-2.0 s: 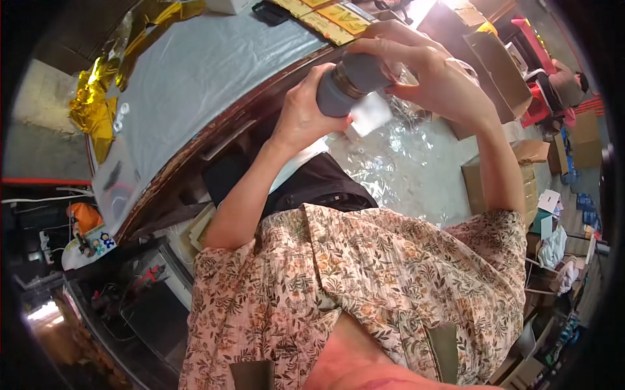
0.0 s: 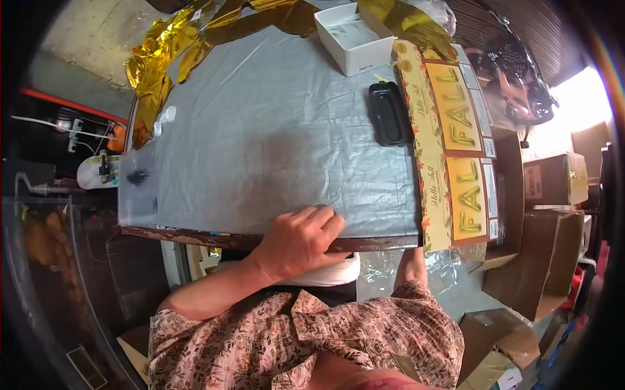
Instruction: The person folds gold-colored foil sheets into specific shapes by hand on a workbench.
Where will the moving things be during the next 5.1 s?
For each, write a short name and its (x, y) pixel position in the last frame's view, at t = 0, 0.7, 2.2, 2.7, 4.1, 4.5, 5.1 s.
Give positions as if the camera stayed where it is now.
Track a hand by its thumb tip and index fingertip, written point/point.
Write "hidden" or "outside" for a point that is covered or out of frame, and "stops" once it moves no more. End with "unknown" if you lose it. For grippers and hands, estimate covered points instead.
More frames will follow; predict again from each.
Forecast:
gold foil letter A balloon: (273, 14) (273, 14) (227, 23) (208, 23) hidden (114, 198) (185, 173)
left hand: (346, 250)/(327, 233) (347, 252)/(330, 232) (297, 30)/(298, 28) (257, 2)/(265, 1) unknown
right hand: (415, 228)/(417, 222) (411, 238)/(415, 234) (371, 311)/(364, 318) (273, 23)/(280, 9) unknown

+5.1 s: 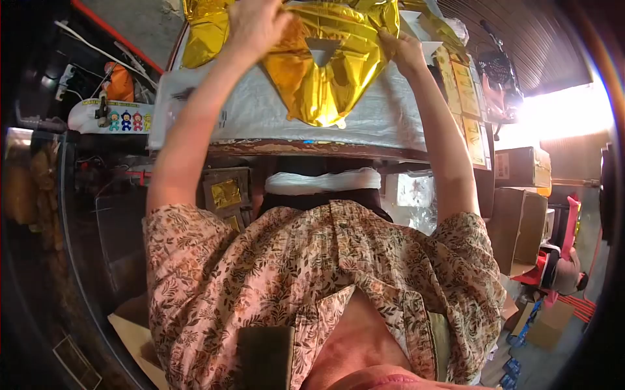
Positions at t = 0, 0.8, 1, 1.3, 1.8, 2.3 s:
rounded gold foil balloon: (205, 31) (205, 31) (217, 35) stops
left hand: (292, 18)/outside (232, 46)/(231, 41) (200, 54)/(197, 49) (202, 54)/(199, 52) (189, 35)/(189, 34) (196, 55)/(191, 51)
right hand: (381, 30)/(378, 31) (335, 82)/(337, 56) (331, 73)/(330, 48) (266, 36)/(253, 20) (208, 39)/(207, 35) (207, 32)/(210, 31)

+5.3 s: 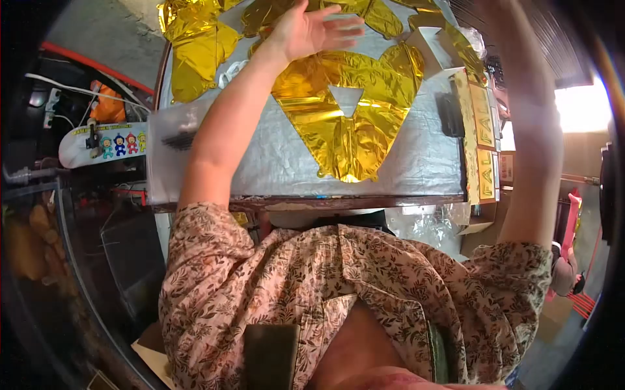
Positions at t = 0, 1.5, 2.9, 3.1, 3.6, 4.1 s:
rounded gold foil balloon: hidden (345, 125) (353, 97) (344, 107) (343, 130) (342, 127)
left hand: (324, 1)/(352, 12) (309, 83)/(297, 60) (231, 70)/(221, 59) (296, 86)/(288, 65) (306, 97)/(299, 73) (305, 96)/(298, 73)

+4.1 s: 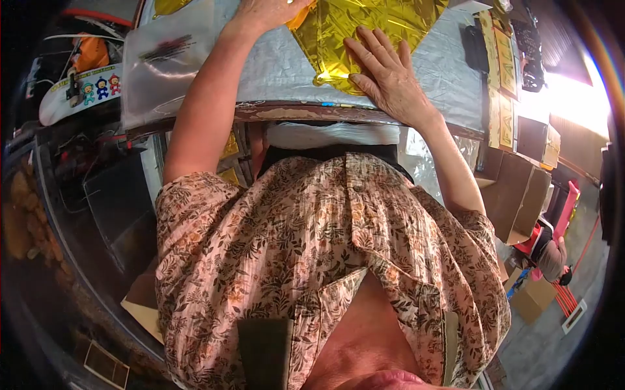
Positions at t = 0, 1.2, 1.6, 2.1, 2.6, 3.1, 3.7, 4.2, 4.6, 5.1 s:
rounded gold foil balloon: (356, 31) (361, 14) (366, 10) (366, 10) (361, 9) (360, 12) (354, 12) (356, 14) (355, 29) (355, 29)
left hand: outside (337, 8)/outside (333, 11)/outside unknown
right hand: (356, 74)/(351, 39) outside outside outside outside outside outside (386, 24)/(390, 1) (389, 23)/(394, 1) (391, 24)/(396, 0)

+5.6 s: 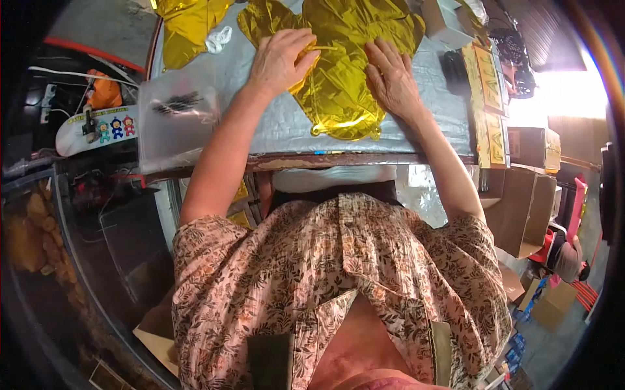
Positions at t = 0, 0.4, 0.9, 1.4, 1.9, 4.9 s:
rounded gold foil balloon: (344, 58) (349, 49) (363, 47) (363, 47) (363, 47) hidden
gold foil maple leaf balloon: (444, 0) (444, 0) (444, 0) (456, 8) (475, 19) hidden
left hand: (315, 54)/(312, 35) (316, 51)/(314, 35) (549, 192)/(552, 144) (546, 124)/(547, 121) outside unknown
right hand: (370, 67)/(370, 43) (376, 66)/(380, 41) (470, 32)/(472, 23) (465, 31)/(467, 29) (479, 2)/outside unknown

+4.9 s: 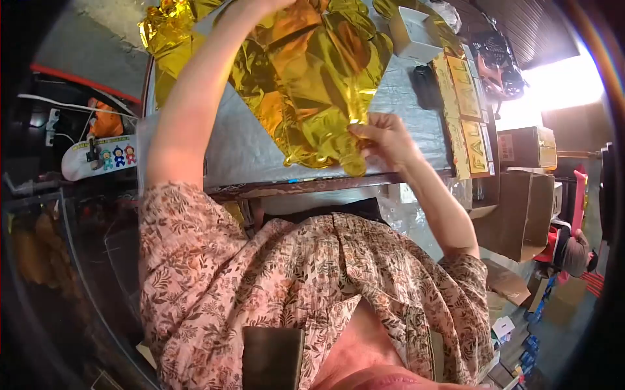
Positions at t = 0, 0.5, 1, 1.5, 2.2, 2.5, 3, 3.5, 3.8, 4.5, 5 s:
gold foil maple leaf balloon: hidden (323, 88) (319, 97) (321, 91) (322, 98) (327, 93) (329, 97) (327, 95) (327, 102) (326, 96) (327, 89)

